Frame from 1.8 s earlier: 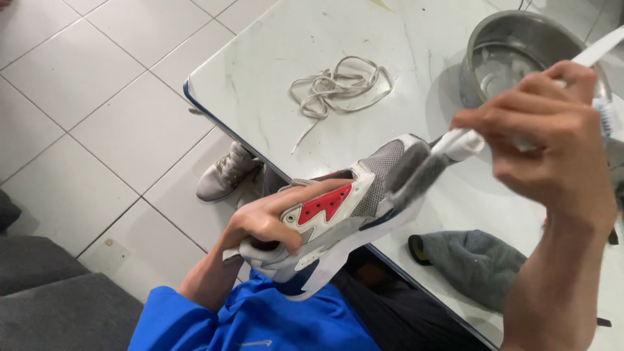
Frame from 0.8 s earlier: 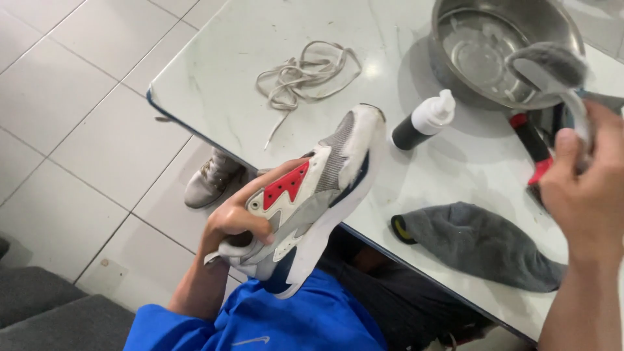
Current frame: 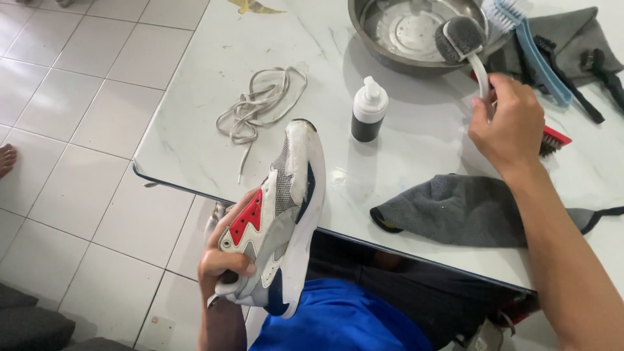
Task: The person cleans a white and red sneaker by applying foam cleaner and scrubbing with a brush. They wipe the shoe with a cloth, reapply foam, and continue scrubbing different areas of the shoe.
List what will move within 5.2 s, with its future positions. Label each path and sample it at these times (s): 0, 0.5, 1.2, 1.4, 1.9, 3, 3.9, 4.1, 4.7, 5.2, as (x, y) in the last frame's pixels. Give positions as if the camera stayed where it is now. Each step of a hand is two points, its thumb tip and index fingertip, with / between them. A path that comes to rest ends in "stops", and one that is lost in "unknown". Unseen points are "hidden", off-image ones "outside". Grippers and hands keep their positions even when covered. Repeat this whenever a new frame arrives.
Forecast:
white, grey and red sneaker: (273, 220) (273, 227) (279, 246) (277, 250) (280, 256) (274, 246) (274, 260) (273, 249) (272, 260) (276, 249)
white-handled brush with grey bristles: (481, 80) (465, 106) stops
grey and yellow cloth: (460, 210) (460, 210) (358, 130) (322, 152) (305, 187) (403, 244) (275, 198) (280, 236) (281, 198) (302, 145)
left hand: (243, 275)/(260, 190) (242, 279)/(267, 193) (259, 286)/(287, 207) (261, 287)/(283, 212) (259, 282)/(276, 207) (256, 285)/(276, 206) (267, 280)/(286, 206) (265, 281)/(277, 203) (269, 284)/(286, 209) (260, 289)/(279, 211)
right hand: (477, 102)/(484, 87) (440, 215)/(432, 185) (348, 125)/(338, 95) (312, 152)/(323, 171) (307, 208)/(298, 202) (406, 266)/(415, 254) (287, 240)/(267, 224) (286, 258)/(273, 252) (299, 249)/(271, 228) (309, 165)/(289, 150)

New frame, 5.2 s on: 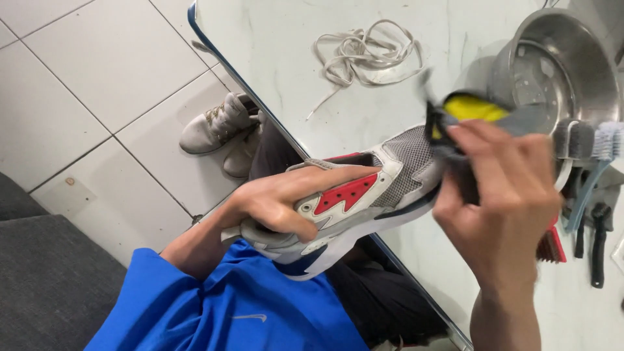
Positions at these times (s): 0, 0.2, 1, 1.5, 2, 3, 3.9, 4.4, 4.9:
white, grey and red sneaker: (351, 205) (343, 193) (347, 180) (316, 132) (320, 133) (370, 120) (350, 155) (359, 178) (355, 183)
grey and yellow cloth: (478, 132) (444, 153) (433, 211) (364, 202) (413, 123) (461, 274) stops
left hand: (309, 232)/(377, 171) (306, 216)/(365, 151) (297, 213)/(353, 141) (269, 190)/(305, 84) (272, 179)/(277, 115) (379, 186)/(382, 99) (316, 169)/(343, 145) (339, 160)/(339, 152) (377, 160)/(377, 166)
right hand: (453, 152)/(453, 126) (433, 182)/(431, 160) (449, 223)/(433, 203) (359, 217)/(352, 191) (410, 138)/(408, 109) (371, 230)/(417, 197) (383, 201)/(388, 198) (428, 165)/(432, 149) (364, 222)/(370, 196)

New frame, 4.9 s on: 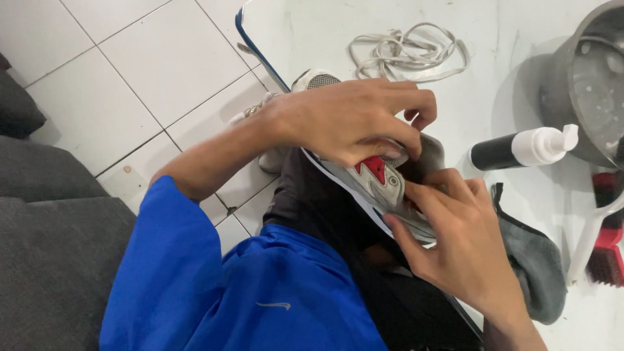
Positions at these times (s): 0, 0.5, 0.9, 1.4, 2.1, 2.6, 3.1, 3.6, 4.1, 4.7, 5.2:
white, grey and red sneaker: (380, 175) (362, 190) (388, 163) (400, 157) (400, 143) (390, 157) (390, 159) (390, 159) (391, 162) stops
black and white foam pump bottle: (522, 149) (522, 149) (522, 149) (522, 149) (541, 147) (453, 157) (447, 147) (465, 155) (443, 172) (444, 172) (447, 175)
left hand: (403, 152)/(403, 159) (370, 139)/(398, 129) (373, 157)/(409, 140) (409, 189)/(408, 151) (403, 147)/(409, 108) (416, 161)/(421, 112) (415, 161)/(421, 121) (411, 171)/(410, 113) (409, 178)/(419, 130) stops
right hand: (388, 215)/(396, 190) (425, 184)/(413, 175) (465, 144)/(439, 141) (465, 133)/(438, 130) (503, 138)/(612, 126) (435, 164)/(433, 120) (433, 159)/(427, 123) (441, 165)/(447, 127) (429, 185)/(424, 156) (434, 181)/(430, 156) (434, 182)/(429, 157)

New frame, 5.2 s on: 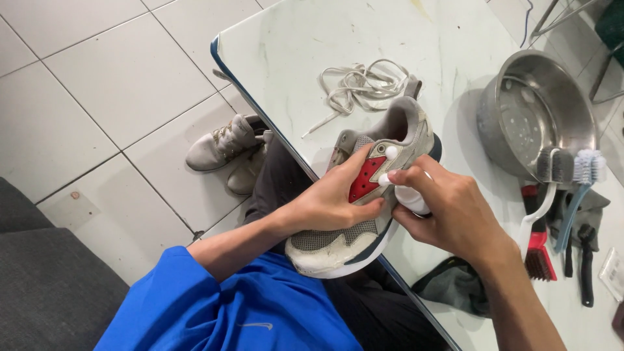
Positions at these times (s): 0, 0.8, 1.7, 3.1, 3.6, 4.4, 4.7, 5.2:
white, grey and red sneaker: (366, 187) (383, 169) (395, 170) (371, 190) (370, 197) (384, 200) (373, 199) (373, 201)
white-handled brush with grey bristles: (544, 207) (544, 207) (545, 205) (489, 171) (498, 170) (530, 157) (508, 155) (479, 170)
black and white foam pump bottle: (412, 196) (486, 174) (476, 176) stops
left hand: (386, 201)/(391, 156) (370, 164)/(396, 122) (374, 143)/(400, 121) (388, 209)/(406, 150) (384, 217)/(406, 156) (395, 231)/(417, 153) stops
right hand: (401, 202)/(397, 181) (460, 171)/(533, 159) (514, 215)/(543, 219) (491, 167)/(484, 158) (499, 169)/(491, 156) (522, 146)/(502, 145) (508, 149)/(493, 144) (490, 153)/(475, 148)

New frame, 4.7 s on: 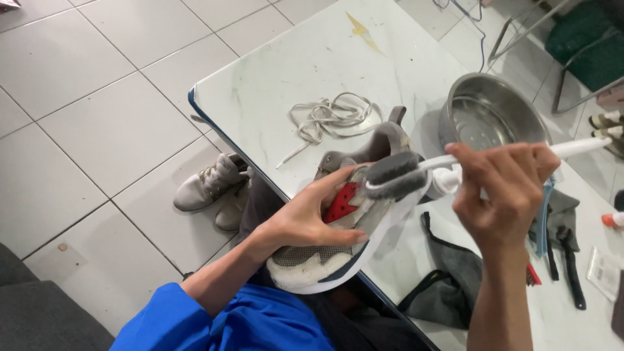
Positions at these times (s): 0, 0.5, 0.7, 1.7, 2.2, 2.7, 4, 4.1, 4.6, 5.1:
white-handled brush with grey bristles: (463, 159) (441, 174) (468, 155) (447, 179) (476, 159) (466, 160) (430, 180) (463, 157) (466, 161) (447, 167)
left hand: (368, 238)/(379, 165) (369, 236)/(382, 167) (371, 233)/(380, 162) (368, 237)/(380, 167) (368, 239)/(376, 170) (367, 241)/(381, 170) (367, 239)/(377, 166) (358, 238)/(353, 164) (365, 244)/(365, 175) (363, 241)/(367, 176)
right hand: (466, 154)/(451, 151) (450, 160)/(437, 156) (475, 145)/(449, 148) (431, 176)/(427, 166) (456, 163)/(461, 149) (445, 160)/(455, 147) (412, 171)/(403, 168) (478, 148)/(432, 143) (472, 142)/(444, 142) (432, 153)/(421, 153)

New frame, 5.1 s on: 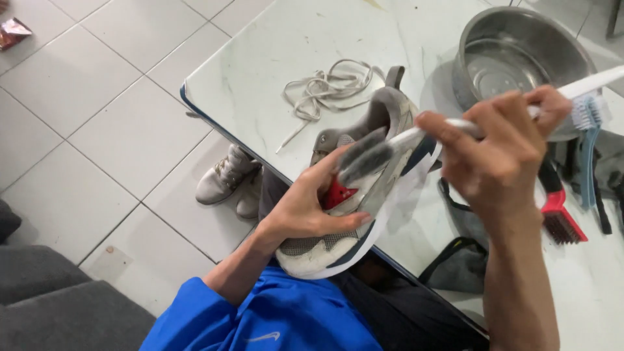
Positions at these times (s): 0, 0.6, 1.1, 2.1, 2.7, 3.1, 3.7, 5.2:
white, grey and red sneaker: (356, 185) (356, 184) (356, 187) (343, 187) (339, 188) (350, 191) stops
white-handled brush with grey bristles: (453, 125) (455, 131) (485, 119) (458, 157) (449, 157) (437, 183) (430, 192) (441, 183)
left hand: (369, 217)/(366, 148) (368, 220)/(369, 139) (366, 228)/(368, 143) (287, 183)/(358, 142) (299, 170)/(357, 140) (298, 183)/(357, 148) stops
right hand: (436, 111)/(422, 114) (437, 122)/(417, 122) (491, 100)/(460, 109) (469, 134)/(436, 148) (465, 133)/(431, 145) (430, 181)/(428, 172) (443, 171)/(415, 184) (426, 174)/(419, 176)

